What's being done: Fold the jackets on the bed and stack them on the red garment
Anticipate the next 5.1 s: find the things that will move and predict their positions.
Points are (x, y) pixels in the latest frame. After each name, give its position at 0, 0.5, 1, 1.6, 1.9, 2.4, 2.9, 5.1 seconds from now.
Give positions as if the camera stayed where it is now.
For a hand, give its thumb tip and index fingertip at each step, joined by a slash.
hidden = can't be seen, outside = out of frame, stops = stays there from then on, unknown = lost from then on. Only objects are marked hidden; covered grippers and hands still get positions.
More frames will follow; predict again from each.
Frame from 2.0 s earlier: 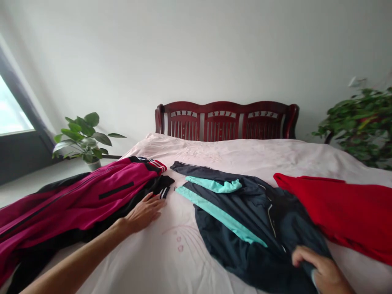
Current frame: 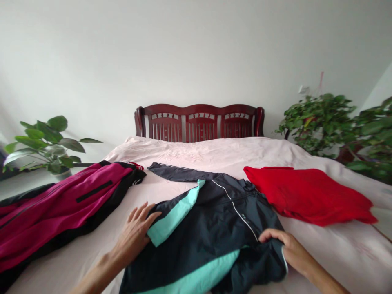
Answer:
navy jacket with turquoise panels: (205, 229) (199, 225) (199, 227) (196, 230) (191, 222) (196, 216) (195, 219) (203, 218)
left hand: (147, 231)/(160, 215) (144, 202)/(142, 192) (148, 235)/(147, 220) (146, 235)/(148, 220) (140, 223)/(141, 213) (148, 196)/(144, 198) (147, 193)/(144, 194) (183, 197)/(181, 189)
right hand: (270, 247)/(261, 243) (283, 242)/(269, 226) (276, 286)/(269, 267) (238, 241)/(229, 240) (259, 261)/(273, 282) (221, 176)/(226, 174) (235, 181)/(236, 180) (210, 193)/(215, 177)

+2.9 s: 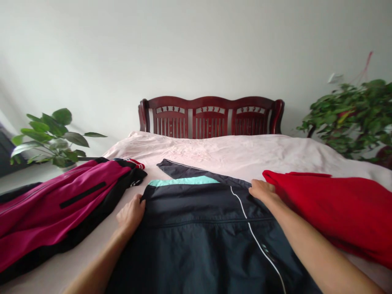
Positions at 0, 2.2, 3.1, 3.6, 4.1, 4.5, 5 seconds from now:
navy jacket with turquoise panels: (202, 233) (215, 247) (206, 231) (204, 228) (208, 232) (204, 231) (205, 235)
left hand: (145, 198)/(143, 198) (188, 215)/(186, 199) (160, 198)/(164, 187) unknown
right hand: (252, 187)/(252, 185) (226, 210)/(231, 187) (214, 143)/(214, 132) (253, 190)/(255, 185) (266, 197)/(265, 196) (223, 181)/(220, 176) (254, 191)/(259, 191)

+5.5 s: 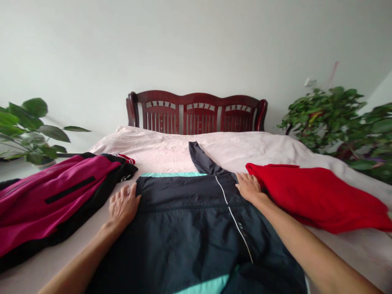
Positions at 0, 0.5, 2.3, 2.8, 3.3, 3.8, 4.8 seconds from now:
navy jacket with turquoise panels: (193, 222) (200, 234) (206, 261) (205, 268) (192, 240) (198, 235) (198, 212)
left hand: (140, 195)/(136, 186) (133, 267)/(142, 240) outside outside/(136, 243) (136, 209)/(139, 200) outside (163, 220)/(157, 211)
right hand: (238, 183)/(237, 176) (269, 229)/(264, 214) (281, 272)/(265, 263) outside/(258, 277) (241, 231)/(234, 223) (247, 227)/(242, 225) (241, 209)/(241, 208)

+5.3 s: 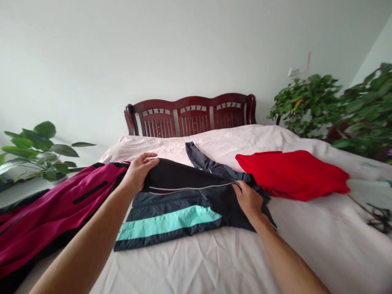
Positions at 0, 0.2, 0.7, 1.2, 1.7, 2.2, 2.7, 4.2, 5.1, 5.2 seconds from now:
right hand: (234, 184)/(235, 182) (235, 189)/(231, 184) (243, 196)/(242, 196) (253, 203)/(247, 199) (211, 211)/(203, 200) (228, 180)/(224, 178) (208, 197)/(210, 192) (238, 189)/(239, 185) (198, 217)/(194, 203) (200, 215)/(197, 201)

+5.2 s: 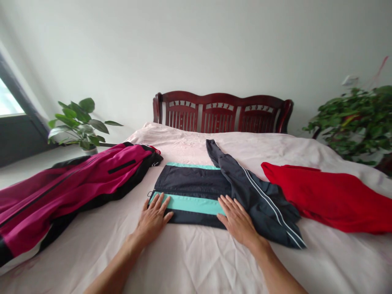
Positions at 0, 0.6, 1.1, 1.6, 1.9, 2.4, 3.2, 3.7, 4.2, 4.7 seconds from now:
left hand: (170, 212)/(170, 198) (184, 214)/(186, 199) (170, 206)/(169, 194) (165, 203)/(165, 193) (177, 213)/(182, 201) (179, 213)/(183, 204) (176, 210)/(176, 198) (175, 210)/(176, 198) (175, 211)/(178, 201) (179, 211)/(182, 201)
right hand: (218, 214)/(217, 199) (221, 211)/(220, 198) (224, 208)/(223, 198) (231, 206)/(224, 197) (226, 209)/(218, 203) (232, 211)/(219, 210) (238, 206)/(228, 206) (256, 192)/(260, 183) unknown

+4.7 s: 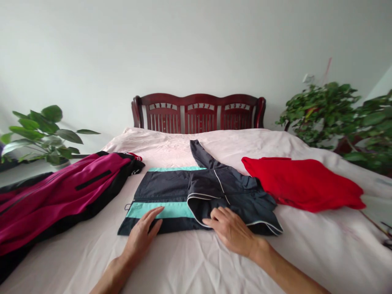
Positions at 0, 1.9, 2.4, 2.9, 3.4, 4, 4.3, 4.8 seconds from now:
right hand: (216, 226)/(203, 223) (261, 212)/(256, 209) (270, 222)/(258, 215) (266, 217)/(251, 206) (261, 217)/(253, 217) (222, 197)/(216, 189) (179, 215)/(179, 198) (224, 208)/(221, 196)

